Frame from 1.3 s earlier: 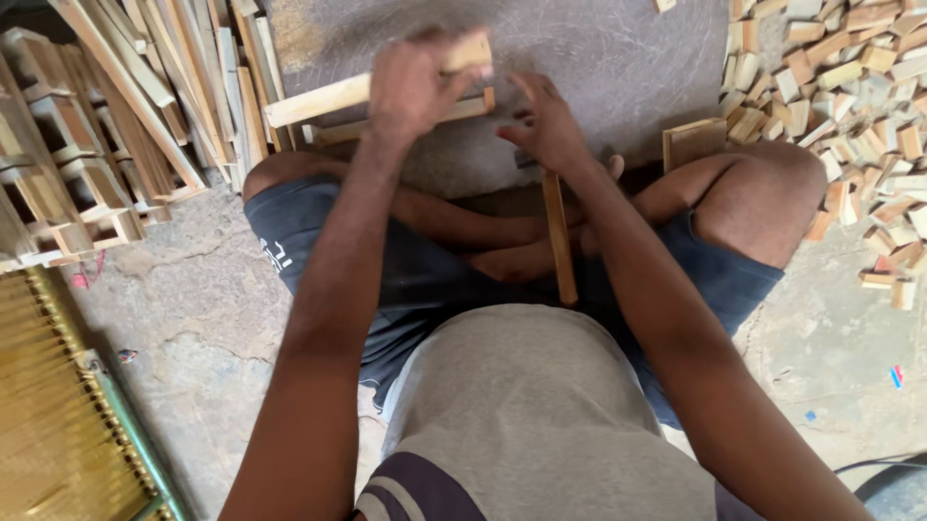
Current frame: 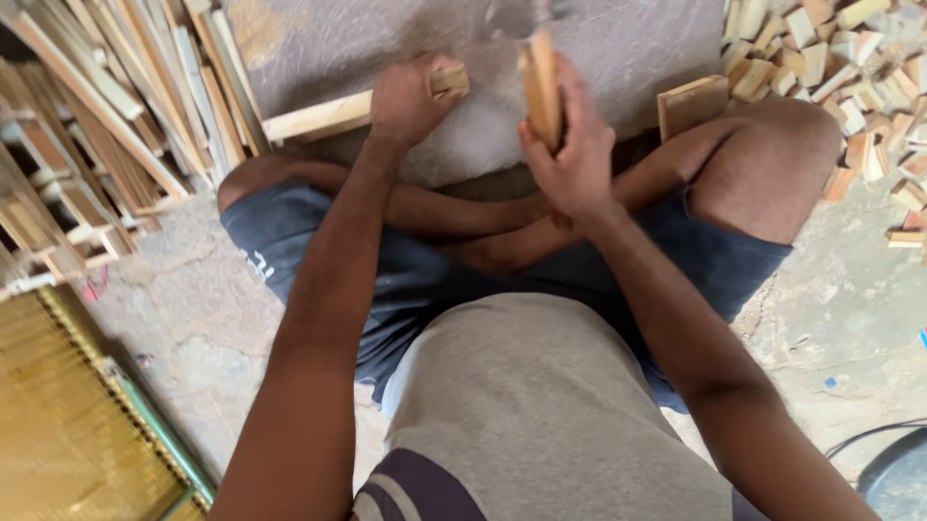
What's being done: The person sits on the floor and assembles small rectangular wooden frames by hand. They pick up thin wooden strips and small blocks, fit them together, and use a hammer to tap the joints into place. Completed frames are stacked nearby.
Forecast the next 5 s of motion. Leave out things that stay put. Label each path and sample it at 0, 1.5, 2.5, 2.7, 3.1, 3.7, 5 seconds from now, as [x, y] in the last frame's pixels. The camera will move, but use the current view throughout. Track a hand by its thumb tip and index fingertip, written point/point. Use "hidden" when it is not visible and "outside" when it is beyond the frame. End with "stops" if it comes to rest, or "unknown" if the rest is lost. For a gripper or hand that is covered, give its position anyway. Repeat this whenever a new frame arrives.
wooden-handled hammer: [542, 84] [555, 128] [594, 104] [553, 103] [573, 127] [567, 149] [579, 140]
rectangular wooden frame: [365, 113] [388, 78] [396, 85] [396, 89] [410, 86] [378, 57] outside
pale wooden strip: [365, 106] [388, 75] [395, 86] [394, 90] [407, 86] [380, 57] hidden
left hand: [463, 93]/[452, 69] [432, 78]/[403, 13] [487, 85]/[477, 56] [495, 85]/[483, 50] [498, 88]/[480, 11] [490, 33]/outside outside
right hand: [525, 134]/[549, 90] [539, 134]/[547, 151] [574, 133]/[589, 111] [561, 136]/[578, 114] [572, 132]/[582, 105] [564, 154]/[578, 143] [553, 123]/[573, 105]

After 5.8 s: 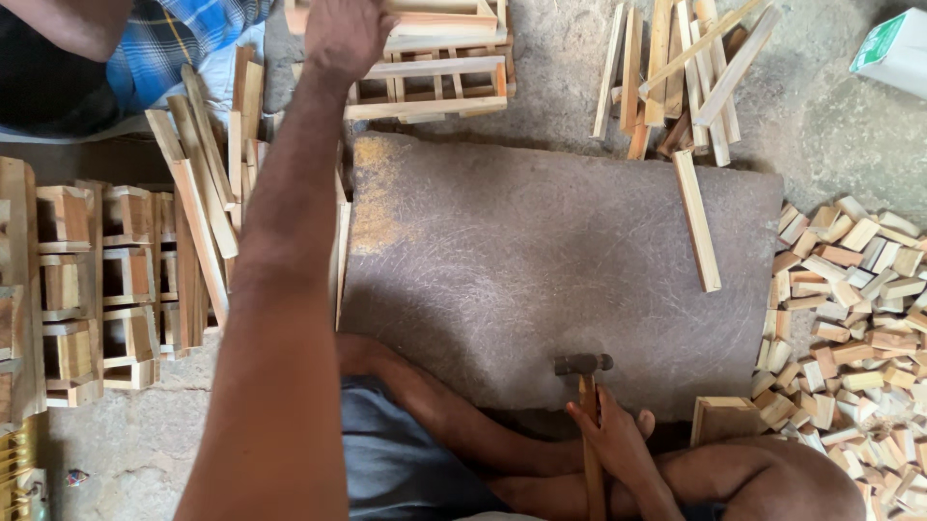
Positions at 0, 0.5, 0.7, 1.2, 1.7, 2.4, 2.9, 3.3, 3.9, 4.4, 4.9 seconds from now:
wooden-handled hammer: [589, 420] [594, 397] [592, 402] [601, 437] [598, 445] [591, 443] [596, 485] stops
rectangular wooden frame: [394, 17] outside [371, 13] [375, 114] [375, 114] hidden hidden hidden hidden hidden hidden
two-tone wooden strip: hidden hidden hidden hidden [222, 225] [288, 354] [382, 308] [391, 287] [410, 296] [416, 324] [420, 302]
small pale wooden block: hidden hidden hidden hidden hidden hidden hidden [844, 403] [779, 398] [518, 355] [520, 331]
left hand: [397, 18]/[375, 4] [399, 16]/[387, 5] [418, 51]/[409, 14] [280, 288]/[264, 278] [282, 304]/[226, 289] [269, 346]/[289, 367] [372, 303]/[386, 272] [373, 283]/[393, 258] [388, 277]/[413, 256] [369, 287]/[400, 266] [491, 288]/[486, 266]
right hand: [572, 407]/[595, 387] [579, 398]/[603, 374] [577, 398]/[603, 372] [582, 411]/[606, 378] [581, 420]/[606, 387] [582, 407]/[610, 367] [650, 425]/[662, 405] [833, 387]/[860, 387] [792, 410]/[768, 384] [507, 355]/[517, 337] [518, 345]/[524, 322]

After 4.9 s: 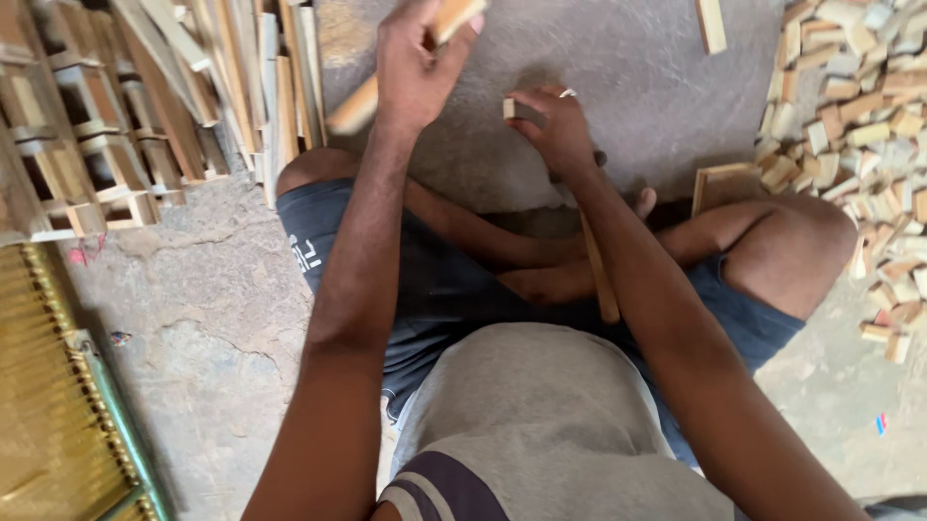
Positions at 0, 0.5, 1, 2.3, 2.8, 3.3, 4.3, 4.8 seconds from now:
two-tone wooden strip: [403, 69] [417, 113] [421, 120] [454, 125] [485, 125] [443, 45] [438, 118] [447, 124]
small pale wooden block: [511, 109] [484, 121] hidden [361, 88] [386, 84] [372, 94] hidden hidden
small tan wooden block: hidden hidden hidden [859, 158] [915, 127] [607, 105] [536, 128] hidden
left hand: [473, 36]/[464, 14] [503, 125]/[504, 90] [507, 129]/[507, 102] [378, 102]/[367, 104] [446, 91]/[440, 69] [473, 29]/[472, 2] [532, 140]/[540, 103] [539, 139]/[539, 115]
right hand: [511, 125]/[515, 96] [507, 123]/[510, 103] [565, 183]/[587, 165] [845, 175]/[849, 139] [910, 152]/[913, 120] [600, 123]/[609, 85] [533, 134]/[538, 118] [575, 176]/[610, 145]

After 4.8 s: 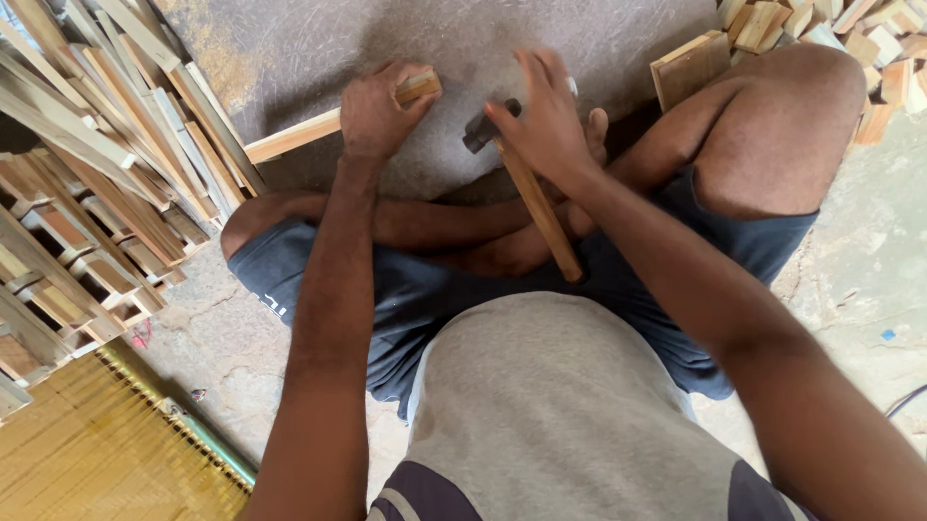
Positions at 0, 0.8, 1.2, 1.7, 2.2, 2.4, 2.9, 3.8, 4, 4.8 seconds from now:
wooden-handled hammer: [533, 195] [514, 109] [529, 160] [528, 165] [508, 203] [508, 203] [508, 203] [521, 167] [533, 137] [554, 96]
two-tone wooden strip: [343, 120] [341, 117] [337, 87] [367, 93] [367, 93] [367, 93] [367, 93] hidden hidden [314, 71]
small pale wooden block: hidden hidden [427, 69] [463, 42] [463, 42] [463, 42] [463, 42] hidden hidden hidden
small tan wooden block: hidden hidden [260, 73] [282, 124] [282, 124] [282, 124] [282, 124] hidden hidden hidden
light wooden strip: hidden hidden hidden hidden [141, 115] [280, 68] [420, 198] [371, 92] [371, 95] [267, 50]
left hand: [436, 96]/[424, 71] [434, 89]/[416, 62] [290, 103]/[248, 73] [198, 145]/[160, 137] [210, 185]/[224, 173] [361, 163]/[371, 140] [527, 185]/[526, 94] [470, 68]/[458, 30] [470, 68]/[458, 33] [230, 2]/outside
right hand: [490, 119]/[516, 68] [532, 150]/[543, 129] [523, 181]/[536, 153] [518, 176]/[534, 146] [462, 162]/[458, 128] [393, 185]/[386, 140] [554, 161]/[535, 147] [522, 186]/[541, 165] [543, 158]/[555, 135] [544, 140]/[558, 135]

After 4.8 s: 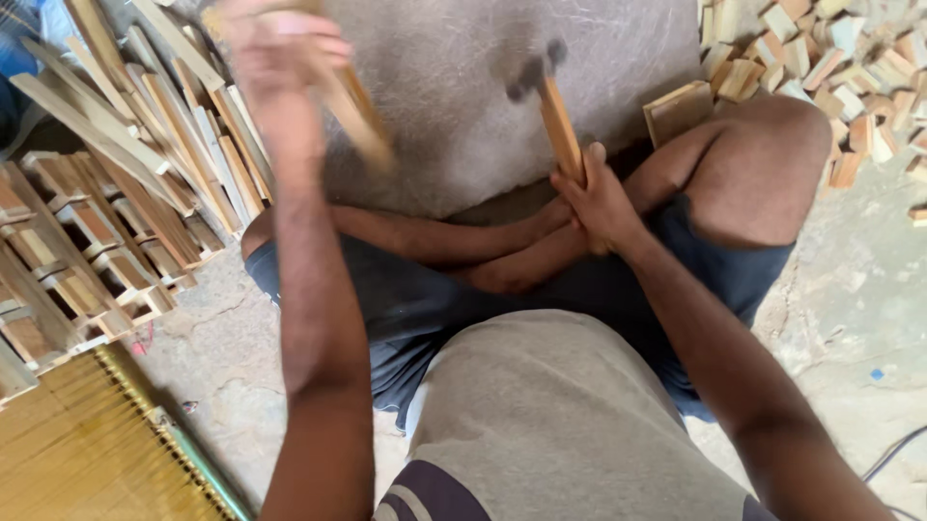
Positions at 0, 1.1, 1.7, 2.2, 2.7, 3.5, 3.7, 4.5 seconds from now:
wooden-handled hammer: [565, 137] [546, 132] [535, 126] [600, 86] [572, 75] [579, 156] [584, 148] [580, 157]
two-tone wooden strip: [355, 101] hidden hidden [396, 106] [396, 101] outside hidden hidden
small tan wooden block: hidden hidden hidden [490, 80] [495, 72] [446, 8] hidden hidden
light wooden strip: [319, 80] [390, 113] [387, 111] [413, 146] [416, 139] [330, 31] hidden hidden
left hand: [294, 41]/[303, 22] [481, 109]/[469, 88] [481, 108]/[467, 82] [474, 130]/[423, 73] [477, 128]/[420, 79] [352, 10]/outside outside [232, 148]/[188, 165]
right hand: [552, 173]/[566, 170] [531, 159]/[537, 168] [546, 168]/[562, 151] [574, 122]/[576, 126] [537, 132]/[546, 107] [566, 188]/[579, 188] [566, 181]/[581, 186] [563, 181]/[582, 184]

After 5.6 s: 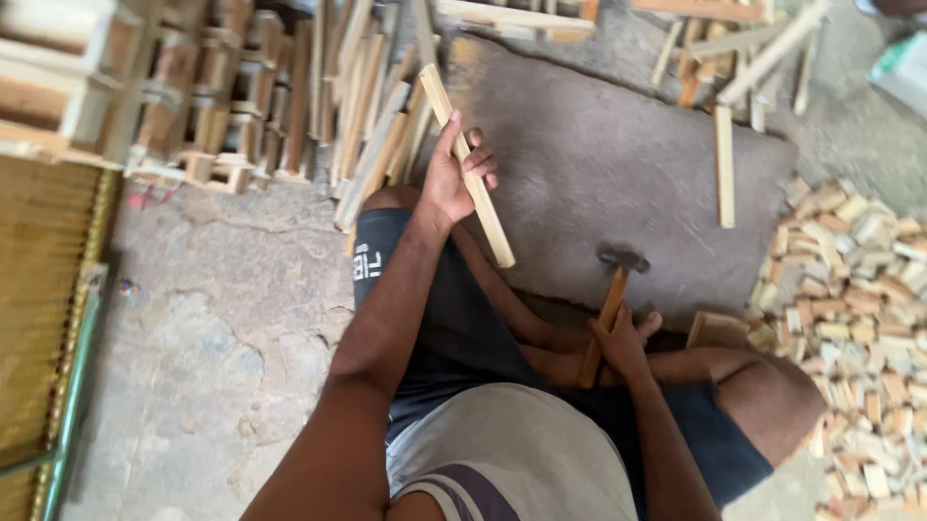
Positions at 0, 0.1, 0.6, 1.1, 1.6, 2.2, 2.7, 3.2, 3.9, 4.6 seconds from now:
wooden-handled hammer: [610, 311] [606, 301] [608, 310] [608, 310] [608, 310] [608, 310] [608, 310] [608, 310] [608, 310] [655, 314]
yellowish wooden strip: [468, 166] [474, 163] [474, 137] [476, 146] [482, 147] [482, 145] [514, 151] [497, 151] [500, 176] [488, 172]
small whitish wooden block: hidden hidden hidden [808, 314] [858, 291] [696, 246] [601, 214] [573, 195] [557, 210] [513, 184]
left hand: [450, 108]/[471, 135] [465, 117]/[487, 141] [464, 97]/[486, 105] [465, 100]/[487, 111] [474, 100]/[496, 105] [468, 98]/[488, 88] [515, 89]/[525, 80] [570, 166]/[574, 141] [559, 212]/[567, 191] [551, 207]/[555, 188]
right hand: [590, 318]/[614, 299] [591, 318]/[616, 298] [701, 305]/[706, 299] [784, 316]/[813, 329] [863, 300]/[852, 290] [720, 251]/[693, 217] [585, 216]/[600, 188] [566, 206]/[578, 183] [558, 217]/[570, 198] [623, 277]/[635, 263]

